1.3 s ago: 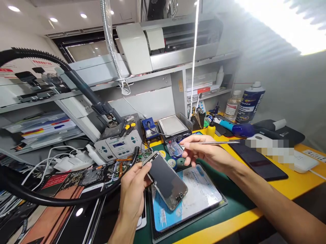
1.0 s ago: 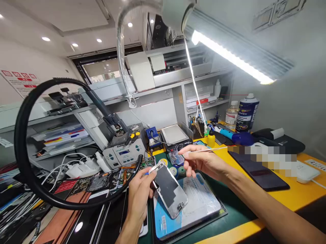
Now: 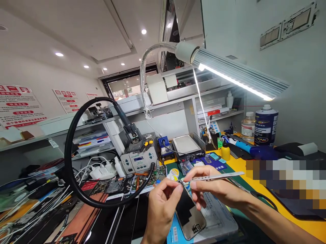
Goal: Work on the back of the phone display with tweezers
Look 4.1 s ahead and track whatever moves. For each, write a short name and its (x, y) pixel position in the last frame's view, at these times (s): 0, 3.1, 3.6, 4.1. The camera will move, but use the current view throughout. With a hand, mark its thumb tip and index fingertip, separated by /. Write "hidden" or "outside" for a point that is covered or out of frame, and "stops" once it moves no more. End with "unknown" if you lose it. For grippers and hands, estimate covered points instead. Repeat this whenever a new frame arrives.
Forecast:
metal tweezers: (214, 177) (200, 174) (212, 166) (210, 156)
right hand: (189, 184)/(185, 183) (191, 178)/(187, 174) (186, 173)/(186, 175) (193, 159)/(195, 171)

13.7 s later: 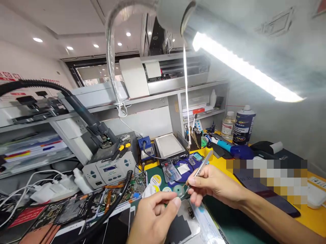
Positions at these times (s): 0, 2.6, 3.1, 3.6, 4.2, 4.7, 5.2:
phone display panel: (182, 224) (182, 224) (182, 224) (182, 224) (182, 224) (173, 228) (173, 227)
metal tweezers: (199, 172) hidden (205, 166) (206, 182) (215, 170) (203, 166) (207, 195)

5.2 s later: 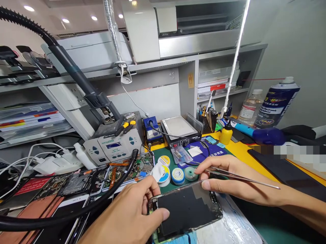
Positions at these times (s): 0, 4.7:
phone display panel: (186, 210) (207, 216)
metal tweezers: (238, 178) (226, 176)
left hand: (163, 209)/(156, 204) (182, 194)/(181, 213)
right hand: (202, 180)/(196, 177) (204, 190)/(206, 193)

